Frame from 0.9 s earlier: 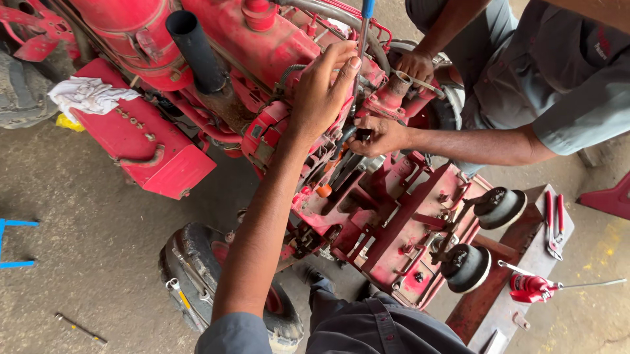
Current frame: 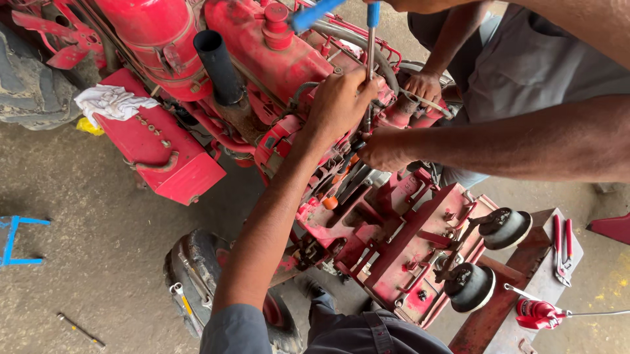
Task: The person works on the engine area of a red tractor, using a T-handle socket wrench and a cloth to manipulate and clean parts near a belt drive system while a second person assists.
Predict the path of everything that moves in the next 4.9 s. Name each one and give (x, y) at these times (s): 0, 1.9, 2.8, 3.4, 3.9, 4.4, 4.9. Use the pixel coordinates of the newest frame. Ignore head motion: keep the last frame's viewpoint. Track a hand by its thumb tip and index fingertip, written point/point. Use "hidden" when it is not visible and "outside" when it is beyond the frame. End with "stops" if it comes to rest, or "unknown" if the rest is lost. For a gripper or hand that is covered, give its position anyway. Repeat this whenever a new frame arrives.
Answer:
blue T-handle socket wrench: (371, 47) (375, 56) (378, 65) (375, 74) (369, 71) (436, 124) (424, 169)
left hand: (379, 78)/(374, 82) (392, 82)/(363, 89) (395, 84)/(368, 88) (394, 74)/(365, 78) (378, 75)/(356, 85) (434, 187)/(425, 163) (359, 162)/(361, 153)
right hand: (383, 145)/(378, 141) (348, 26)/(336, 11) unknown

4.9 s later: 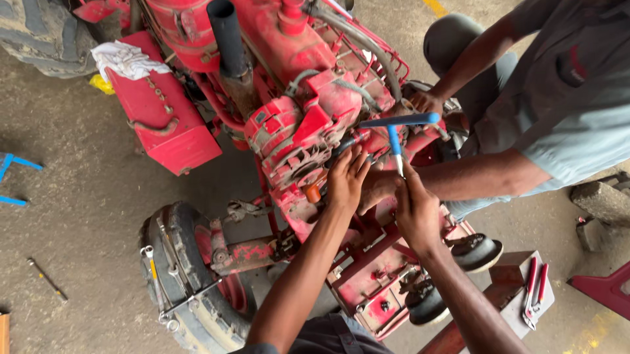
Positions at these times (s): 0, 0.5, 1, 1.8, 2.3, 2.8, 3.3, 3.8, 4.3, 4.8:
blue T-handle socket wrench: (399, 162) (398, 156) (443, 169) (482, 214) (489, 223) (479, 226) (475, 232) (486, 234) (533, 284) (521, 320)
left hand: (345, 155)/(349, 148) (346, 148)/(344, 138) (357, 138)/(355, 123) (361, 191)/(362, 166) (359, 162)/(360, 133) (357, 172)/(360, 141) (376, 157)/(377, 155) (378, 132)/(378, 119) (384, 270)/(387, 262) (351, 285)/(353, 271)
right hand: (400, 181)/(406, 158) (401, 175)/(403, 158) (442, 184)/(438, 167) (484, 227)/(468, 212) (490, 235)/(474, 221) (478, 239)/(464, 221) (472, 246)/(460, 227) (482, 247)/(471, 230) (515, 280)/(501, 269) (506, 317)/(493, 302)

